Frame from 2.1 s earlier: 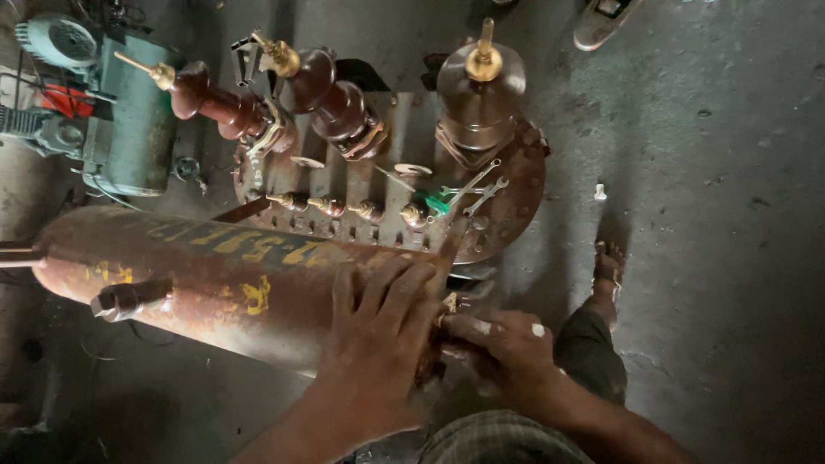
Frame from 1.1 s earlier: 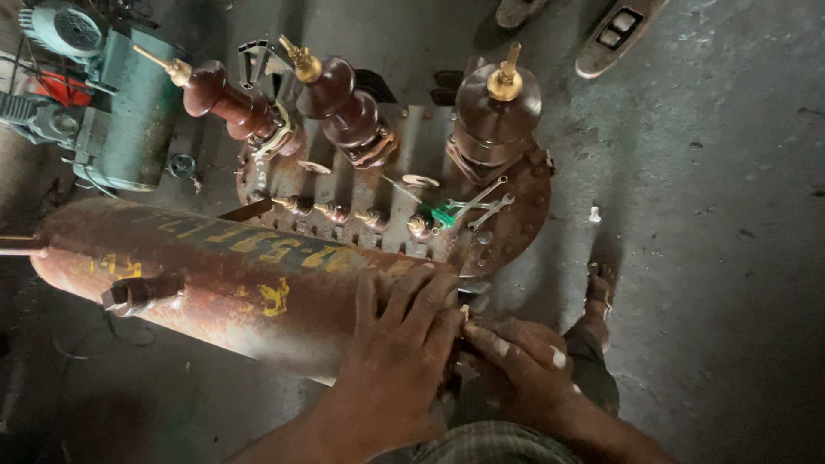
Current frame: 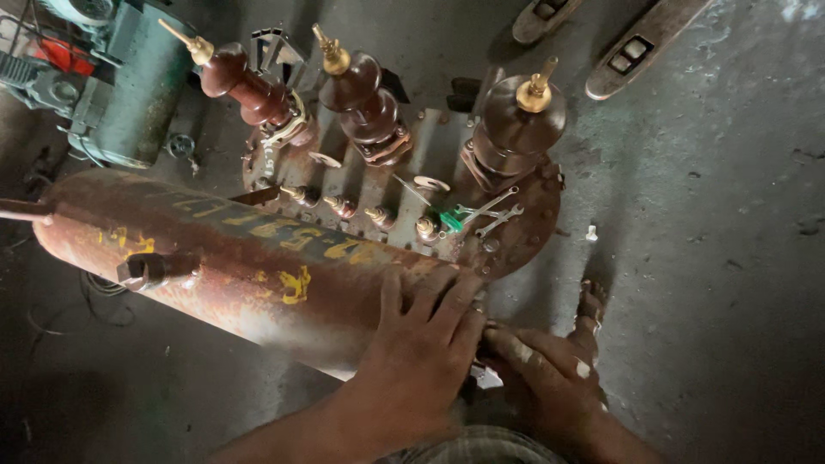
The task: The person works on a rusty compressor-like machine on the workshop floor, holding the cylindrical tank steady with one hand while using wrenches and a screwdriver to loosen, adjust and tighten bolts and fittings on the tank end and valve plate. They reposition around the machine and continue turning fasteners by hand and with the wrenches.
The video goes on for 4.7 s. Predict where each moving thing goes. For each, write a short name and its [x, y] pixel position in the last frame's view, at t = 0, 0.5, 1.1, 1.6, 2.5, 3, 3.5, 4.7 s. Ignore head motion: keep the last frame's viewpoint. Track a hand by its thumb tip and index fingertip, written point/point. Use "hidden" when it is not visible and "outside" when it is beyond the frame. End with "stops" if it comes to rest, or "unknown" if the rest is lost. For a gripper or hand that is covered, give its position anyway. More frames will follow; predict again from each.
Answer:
right hand: [471, 393]/[499, 334] [479, 362]/[492, 328] [489, 351]/[498, 333] [513, 380]/[496, 358] [486, 380]/[493, 358] [483, 386]/[491, 349] [492, 377]/[499, 355] [487, 377]/[492, 350]

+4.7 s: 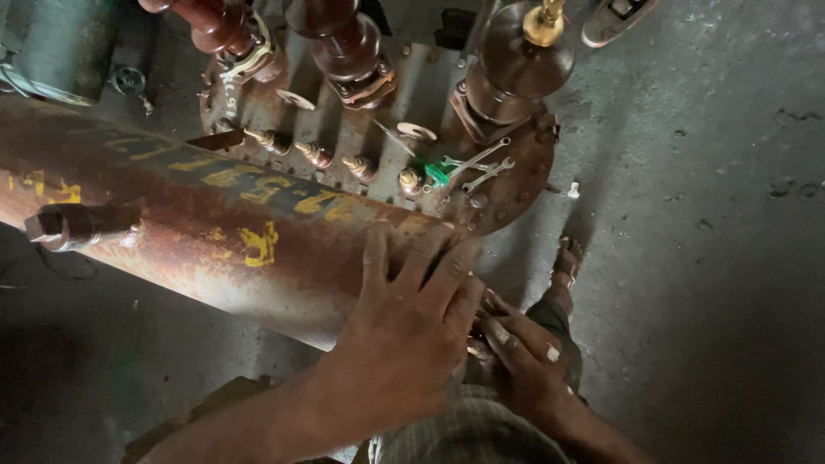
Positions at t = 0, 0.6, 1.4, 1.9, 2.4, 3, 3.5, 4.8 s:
left hand: [461, 349]/[463, 280] [465, 350]/[469, 280] [467, 345]/[468, 282] [465, 344]/[468, 281] [465, 352]/[469, 270] [451, 372]/[465, 290] [460, 348]/[464, 283] [465, 345]/[472, 275]
right hand: [472, 337]/[480, 310] [467, 342]/[477, 311] [485, 352]/[481, 319] [485, 341]/[488, 312] [467, 338]/[470, 314] [457, 361]/[459, 333] [508, 207]/[510, 191] [485, 313]/[501, 288]

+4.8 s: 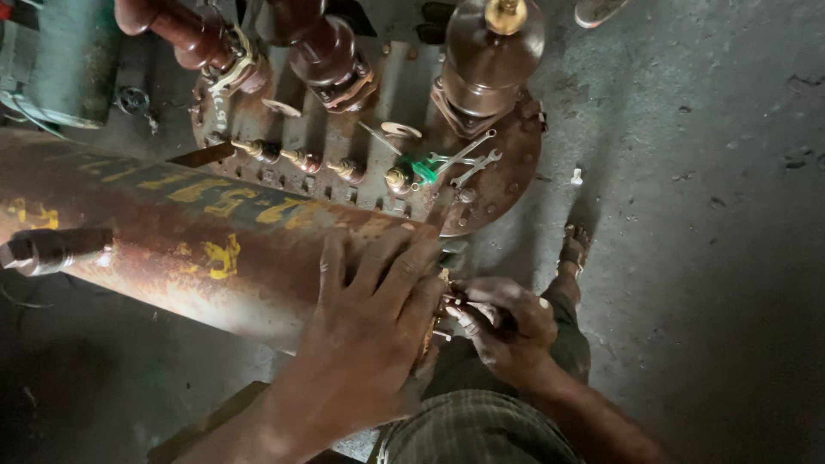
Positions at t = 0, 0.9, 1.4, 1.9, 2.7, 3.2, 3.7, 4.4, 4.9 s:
left hand: [431, 346]/[433, 275] [432, 347]/[435, 266] [434, 343]/[435, 269] [435, 342]/[432, 266] [435, 340]/[431, 277] [431, 349]/[435, 273] [434, 346]/[433, 270] [422, 353]/[436, 267] [431, 363]/[438, 268]
right hand: [465, 311]/[477, 285] [463, 290]/[466, 288] [469, 306]/[475, 284] [473, 302]/[476, 275] [464, 298]/[465, 273] [454, 302]/[458, 279] [451, 273]/[445, 305] [434, 333]/[437, 337] [525, 265]/[527, 243]

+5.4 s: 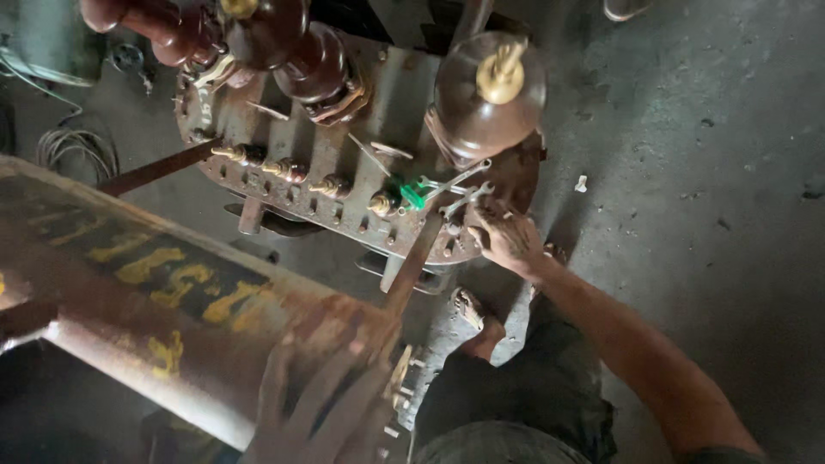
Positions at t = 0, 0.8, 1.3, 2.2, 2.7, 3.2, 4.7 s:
left hand: [382, 435]/[379, 384] [378, 444]/[380, 393] outside/[385, 388] [381, 463]/[389, 386] [381, 457]/[387, 386] outside/[388, 385] [374, 456]/[385, 395]
right hand: [466, 226]/[468, 190] [467, 265]/[470, 252] [447, 420]/[435, 399] [458, 399]/[448, 390] [463, 423]/[457, 411] [436, 418]/[436, 403] [418, 427]/[427, 408]

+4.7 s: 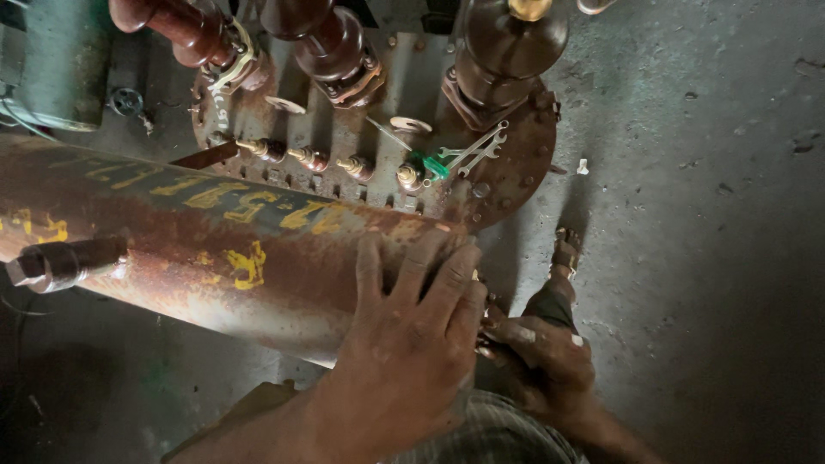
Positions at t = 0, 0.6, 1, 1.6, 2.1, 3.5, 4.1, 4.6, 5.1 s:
left hand: [463, 351]/[466, 285] [461, 357]/[468, 283] [468, 352]/[469, 280] [467, 352]/[468, 282] [464, 356]/[465, 284] [471, 354]/[470, 276] [463, 353]/[466, 281] [458, 350]/[466, 276] [453, 337]/[454, 283]
right hand: [489, 350]/[498, 322] [488, 349]/[488, 315] [483, 345]/[486, 314] [486, 350]/[484, 320] [485, 346]/[488, 322] [496, 329]/[481, 311] [473, 354]/[480, 320] [473, 351]/[475, 324] [471, 356]/[463, 330]

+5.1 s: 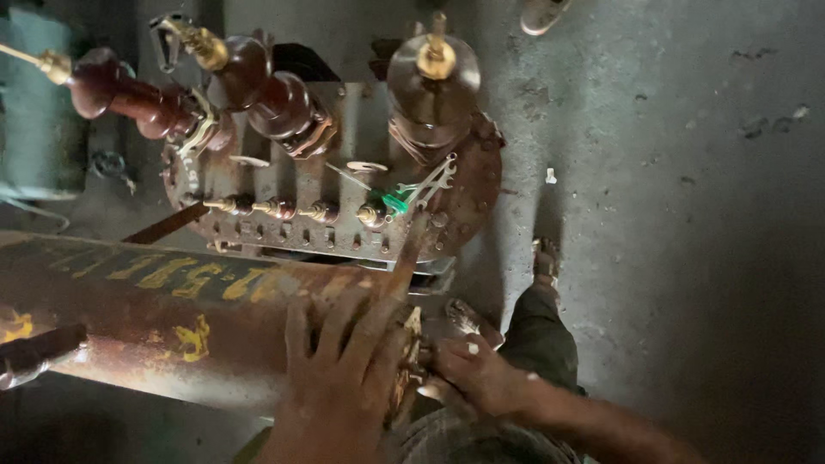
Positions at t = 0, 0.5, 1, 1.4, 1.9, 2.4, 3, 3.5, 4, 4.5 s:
long steel ring spanner: [424, 184] [414, 189] [430, 192] [517, 264] [464, 239] [456, 244] [451, 244] [459, 275] [461, 328] [464, 370]
left hand: [400, 379]/[395, 328] [418, 393]/[403, 350] [410, 386]/[402, 329] [407, 382]/[343, 434] [421, 344]/[429, 369] [418, 350]/[410, 345] [424, 348]/[418, 344] [429, 351]/[425, 347] [420, 366]/[409, 343] [423, 382]/[431, 279]
right hand: [438, 387]/[428, 362] [417, 194]/[388, 174] [446, 200]/[445, 195] [533, 273]/[517, 265] [465, 302]/[449, 292] [458, 312]/[437, 298] [451, 298]/[433, 297] [457, 281]/[437, 274] [448, 361]/[447, 344] [479, 454]/[466, 447]

